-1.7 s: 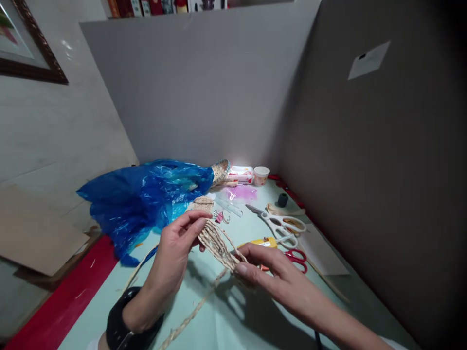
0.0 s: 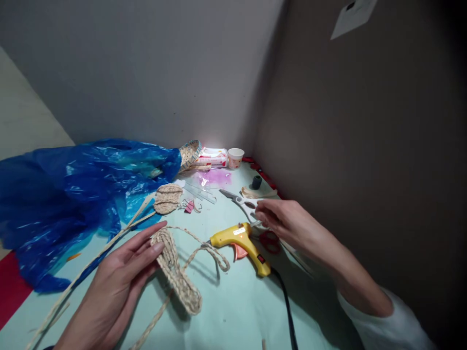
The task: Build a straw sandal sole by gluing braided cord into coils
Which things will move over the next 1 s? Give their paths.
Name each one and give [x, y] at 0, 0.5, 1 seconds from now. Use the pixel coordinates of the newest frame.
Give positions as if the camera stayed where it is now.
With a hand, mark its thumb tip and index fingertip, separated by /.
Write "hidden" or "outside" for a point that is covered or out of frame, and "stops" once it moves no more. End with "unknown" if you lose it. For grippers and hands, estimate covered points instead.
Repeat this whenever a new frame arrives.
coiled straw sandal sole with trailing braided cord: [175, 273] [151, 246] [154, 255]
yellow hot glue gun: [242, 239] [239, 236] [240, 208]
left hand: [168, 237]/[163, 223] [136, 229]/[127, 211] [126, 228]/[125, 209]
right hand: [253, 215]/[257, 227] [250, 246]/[257, 254] [245, 213]/[253, 217]

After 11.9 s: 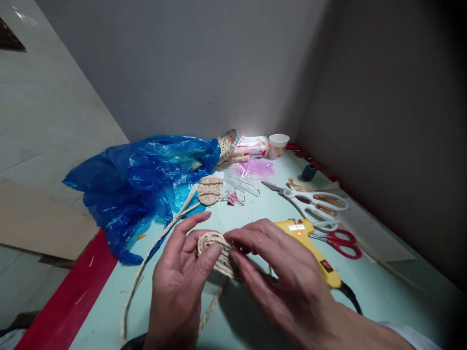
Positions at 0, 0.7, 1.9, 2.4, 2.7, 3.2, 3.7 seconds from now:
coiled straw sandal sole with trailing braided cord: [225, 258] [222, 262] [234, 240] [243, 228] [243, 226] [242, 234] [233, 251]
left hand: [222, 235]/[204, 215] [216, 236]/[206, 225] [184, 210]/[200, 212] [185, 211]/[179, 231] [181, 208]/[170, 239] [208, 220]/[203, 209] [229, 235]/[227, 240]
right hand: [239, 253]/[226, 244] [234, 264]/[214, 249] [240, 240]/[223, 229] [246, 224]/[232, 213] [246, 223]/[234, 213] [245, 232]/[230, 221] [239, 248]/[233, 246]

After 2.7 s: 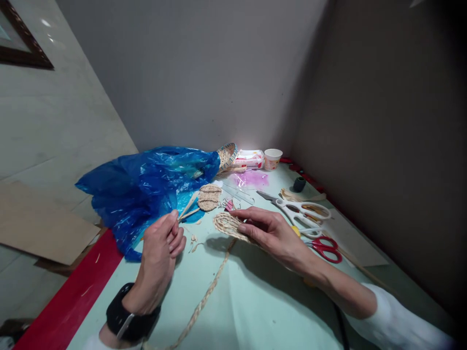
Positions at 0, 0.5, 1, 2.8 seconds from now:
coiled straw sandal sole with trailing braided cord: [236, 227] [235, 234] [227, 248] [223, 244]
left hand: [185, 209]/[174, 235] [207, 220]/[203, 212] [224, 234]/[222, 239] [221, 233]/[214, 224]
right hand: [239, 224]/[229, 216] [238, 231]/[226, 222] [232, 245]/[227, 244] [230, 244]/[226, 240]

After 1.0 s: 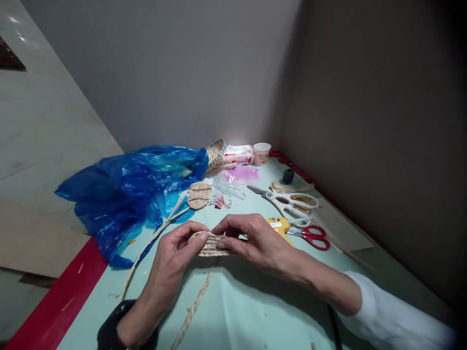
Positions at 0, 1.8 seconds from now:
left hand: [210, 231]/[209, 236] [206, 230]/[200, 221]

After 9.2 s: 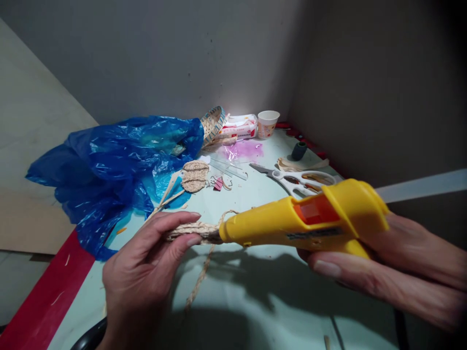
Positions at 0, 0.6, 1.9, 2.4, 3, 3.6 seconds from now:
coiled straw sandal sole with trailing braided cord: [208, 233] [215, 230] [222, 255] [215, 248] [220, 242] [223, 249]
yellow hot glue gun: [314, 222] [313, 199] [279, 209] stops
left hand: [192, 227]/[192, 220] [189, 224]/[187, 215] [219, 241]/[216, 230] [212, 234]/[209, 230] [197, 218]/[201, 222] [218, 234]/[222, 233]
right hand: [328, 273]/[316, 261] [312, 219]/[321, 251] [246, 240]/[234, 240] [245, 251]/[227, 247] [250, 244]/[232, 246] [248, 248]/[234, 253]

